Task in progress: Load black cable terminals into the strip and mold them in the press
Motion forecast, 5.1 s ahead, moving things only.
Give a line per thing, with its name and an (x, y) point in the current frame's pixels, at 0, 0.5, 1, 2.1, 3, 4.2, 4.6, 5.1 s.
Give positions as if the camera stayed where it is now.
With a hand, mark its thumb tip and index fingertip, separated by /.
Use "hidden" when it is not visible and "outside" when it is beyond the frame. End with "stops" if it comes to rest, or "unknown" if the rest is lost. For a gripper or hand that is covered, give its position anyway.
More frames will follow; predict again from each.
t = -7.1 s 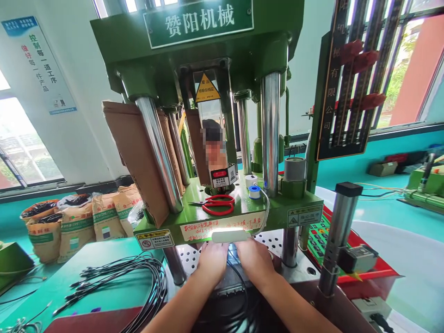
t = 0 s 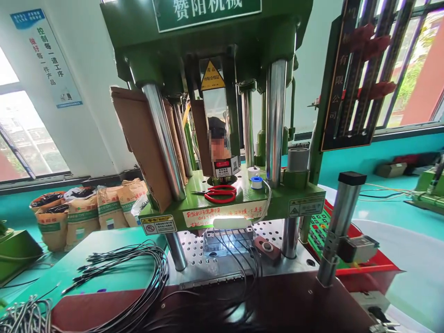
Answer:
bunch of black cables with terminals: hidden hidden hidden hidden hidden outside outside (206, 327)

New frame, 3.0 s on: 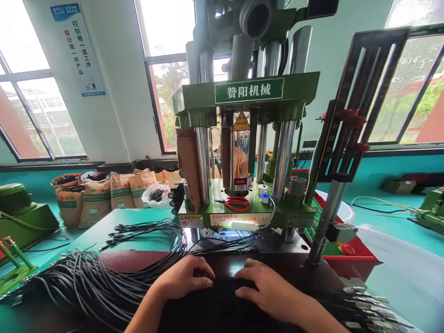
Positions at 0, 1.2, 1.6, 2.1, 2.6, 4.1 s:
bunch of black cables with terminals: hidden (222, 278) (222, 275) (221, 271) (243, 274) (359, 323)
left hand: (213, 287)/(215, 282) (213, 284)/(213, 280) (214, 280)/(217, 276) (213, 271)/(210, 280) (214, 268)/(206, 278) unknown
right hand: (240, 292)/(235, 281) (234, 282)/(231, 283) (233, 278)/(230, 280) (232, 276)/(227, 272) (294, 282)/(283, 280) (376, 320)/(348, 304)

